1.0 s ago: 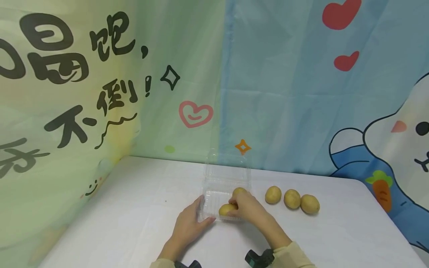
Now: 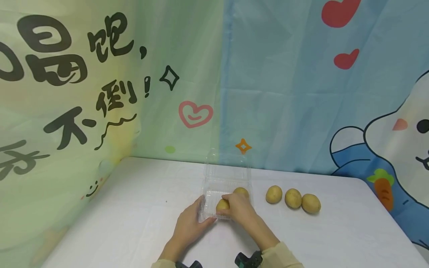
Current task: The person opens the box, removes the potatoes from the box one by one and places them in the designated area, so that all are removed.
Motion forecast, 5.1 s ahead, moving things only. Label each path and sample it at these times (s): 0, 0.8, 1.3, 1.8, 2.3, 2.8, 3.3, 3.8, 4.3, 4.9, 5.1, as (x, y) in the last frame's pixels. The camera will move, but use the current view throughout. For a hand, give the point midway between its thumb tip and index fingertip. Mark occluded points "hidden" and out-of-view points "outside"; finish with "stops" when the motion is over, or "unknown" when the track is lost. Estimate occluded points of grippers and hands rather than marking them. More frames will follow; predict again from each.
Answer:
yellow potato: (223, 207) (222, 201) (221, 200) (221, 198) (221, 194) (230, 189) (254, 191) (269, 196) (274, 201) (276, 205) (276, 207)
right hand: (225, 204) (225, 198) (225, 198) (225, 196) (225, 192) (235, 187) (257, 190) (272, 195) (278, 199) (280, 202) (280, 203)

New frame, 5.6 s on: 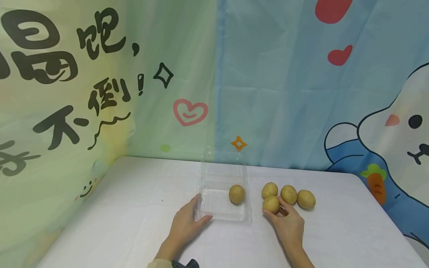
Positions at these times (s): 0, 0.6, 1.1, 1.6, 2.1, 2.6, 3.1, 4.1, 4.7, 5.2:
yellow potato: (237, 194) (237, 194) (237, 194) (237, 194) (237, 194) (237, 194) (235, 195) (230, 197) (226, 197) (225, 197)
right hand: (276, 202) (275, 202) (276, 201) (277, 201) (268, 190) (240, 187) (240, 193) (233, 194) (228, 194) (227, 195)

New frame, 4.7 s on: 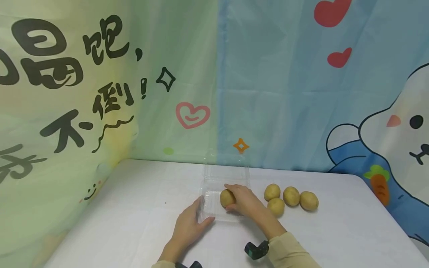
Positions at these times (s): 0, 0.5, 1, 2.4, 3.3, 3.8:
yellow potato: (228, 198) (227, 198) (225, 195) (296, 209) (293, 213) hidden
right hand: (230, 196) (229, 197) (230, 193) (299, 206) (297, 209) unknown

